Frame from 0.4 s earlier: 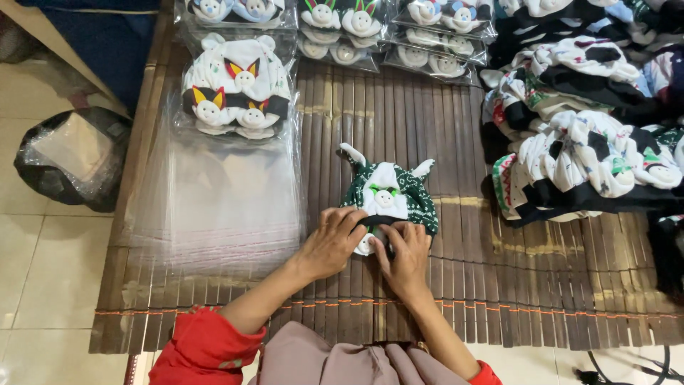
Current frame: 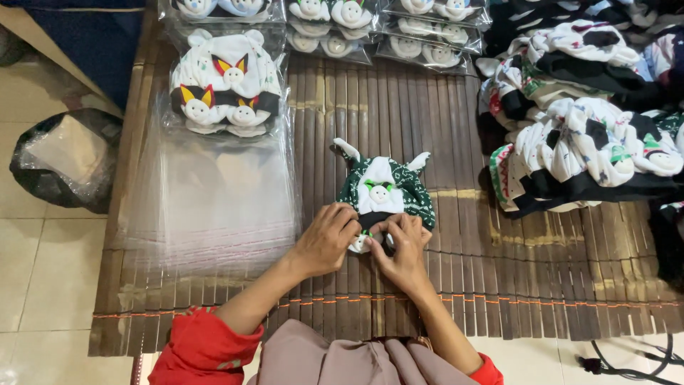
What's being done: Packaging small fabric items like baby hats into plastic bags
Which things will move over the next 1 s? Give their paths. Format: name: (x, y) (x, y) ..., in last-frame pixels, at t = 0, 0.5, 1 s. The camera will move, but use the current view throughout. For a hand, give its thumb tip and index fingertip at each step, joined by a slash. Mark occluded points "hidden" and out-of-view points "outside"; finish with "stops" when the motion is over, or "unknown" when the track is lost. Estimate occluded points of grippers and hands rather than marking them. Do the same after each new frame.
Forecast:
left hand: (357, 232)/(354, 231) (362, 237)/(357, 238) (361, 235)/(364, 219)

